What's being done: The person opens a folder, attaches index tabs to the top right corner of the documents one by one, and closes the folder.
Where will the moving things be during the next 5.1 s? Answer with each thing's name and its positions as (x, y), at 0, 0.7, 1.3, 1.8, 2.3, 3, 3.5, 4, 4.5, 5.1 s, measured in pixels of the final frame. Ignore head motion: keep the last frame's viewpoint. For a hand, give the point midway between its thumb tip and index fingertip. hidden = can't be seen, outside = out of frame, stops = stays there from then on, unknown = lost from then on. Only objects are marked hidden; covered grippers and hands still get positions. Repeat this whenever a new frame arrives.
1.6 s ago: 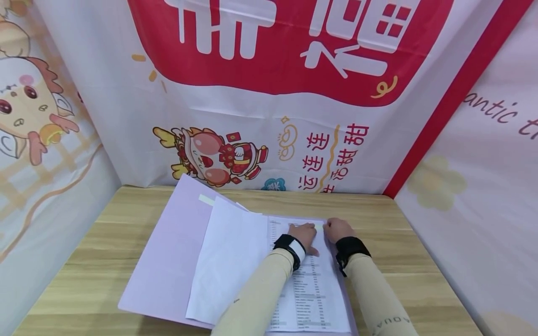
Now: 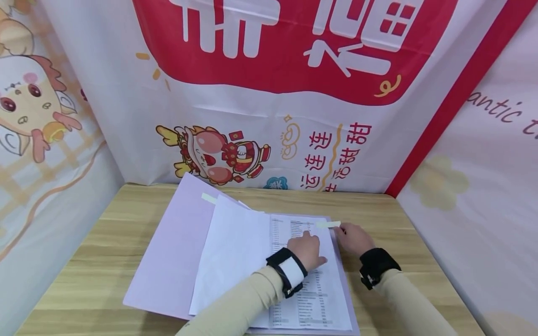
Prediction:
printed document sheet: (311, 276) (311, 276) (311, 276) (311, 276) (311, 276) (305, 268) (307, 266) (308, 264) (303, 259) (274, 249)
pale yellow index tab: (329, 225) (329, 225) (329, 225) (329, 225) (329, 225) (329, 225) (329, 219) (330, 218) (332, 213) (270, 176)
left hand: (316, 254) (319, 297) (313, 300) (312, 302) (311, 297) (313, 299) (319, 305) (317, 304) (296, 292) (259, 283)
right hand: (334, 233) (347, 276) (340, 290) (338, 288) (334, 283) (328, 266) (328, 262) (328, 258) (321, 249) (274, 244)

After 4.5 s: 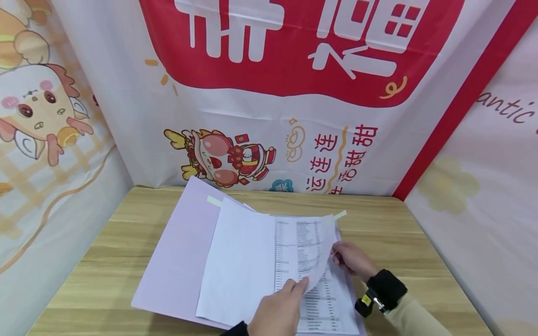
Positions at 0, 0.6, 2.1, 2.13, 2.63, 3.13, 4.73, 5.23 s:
printed document sheet: (308, 261) (277, 252) (245, 264) (245, 264) (246, 261) stops
pale yellow index tab: (338, 216) (276, 178) (216, 203) stops
left hand: (301, 294) (264, 285) (215, 307) (215, 306) (226, 297) (269, 293) (289, 311) (290, 312)
right hand: (327, 251) (279, 247) (252, 263) (252, 263) (262, 259) (298, 291) unknown

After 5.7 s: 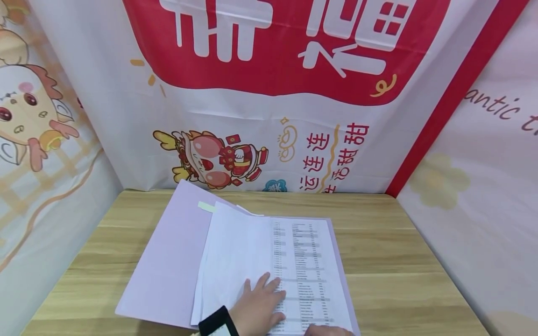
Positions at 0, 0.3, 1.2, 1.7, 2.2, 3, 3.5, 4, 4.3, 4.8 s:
pad of pale yellow index tabs: hidden (299, 328) (305, 288) (305, 284) (303, 286) (302, 287) (303, 292) (298, 295) (297, 297) (295, 292)
left hand: (284, 305) (284, 295) (288, 281) (288, 278) (289, 283) (287, 283) (290, 281) (288, 287) (300, 295) (297, 295)
right hand: outside (307, 327) (309, 292) (304, 285) (311, 285) (305, 283) (301, 283) (299, 283) (296, 285) (301, 285)

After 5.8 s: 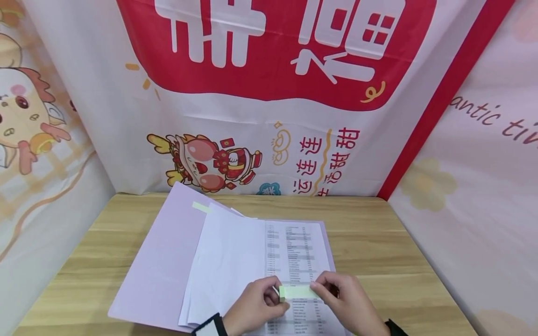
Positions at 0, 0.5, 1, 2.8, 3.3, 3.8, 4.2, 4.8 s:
pad of pale yellow index tabs: (284, 294) (278, 296) (275, 310) hidden hidden hidden hidden hidden
pale yellow index tab: (299, 291) (297, 294) (310, 288) (315, 284) (329, 258) (332, 228) (326, 226) (324, 229)
left hand: (283, 302) (278, 305) (279, 313) unknown
right hand: (306, 287) (306, 289) (317, 284) (323, 282) (337, 254) (336, 227) (330, 225) (327, 228)

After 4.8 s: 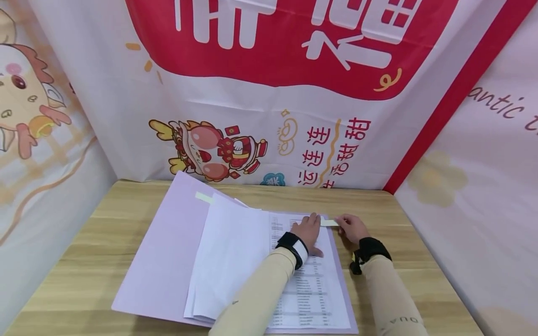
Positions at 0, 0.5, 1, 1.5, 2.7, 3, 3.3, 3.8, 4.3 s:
right hand: (332, 222) (332, 223) (332, 222) (331, 222) (323, 223) (324, 223) (321, 226) (325, 228) (321, 223)

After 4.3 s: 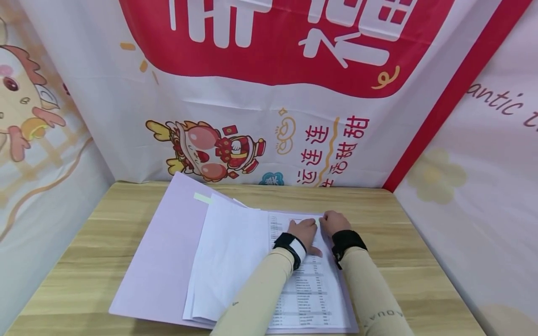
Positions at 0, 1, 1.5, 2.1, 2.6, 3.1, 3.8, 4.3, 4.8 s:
left hand: (314, 240) (313, 237) (312, 237) (312, 238) (312, 240) (309, 252) (312, 289) (309, 292) (308, 296)
right hand: (320, 222) (319, 223) (317, 225) (323, 226) (323, 225) (325, 225) (328, 247) (332, 275) (334, 284)

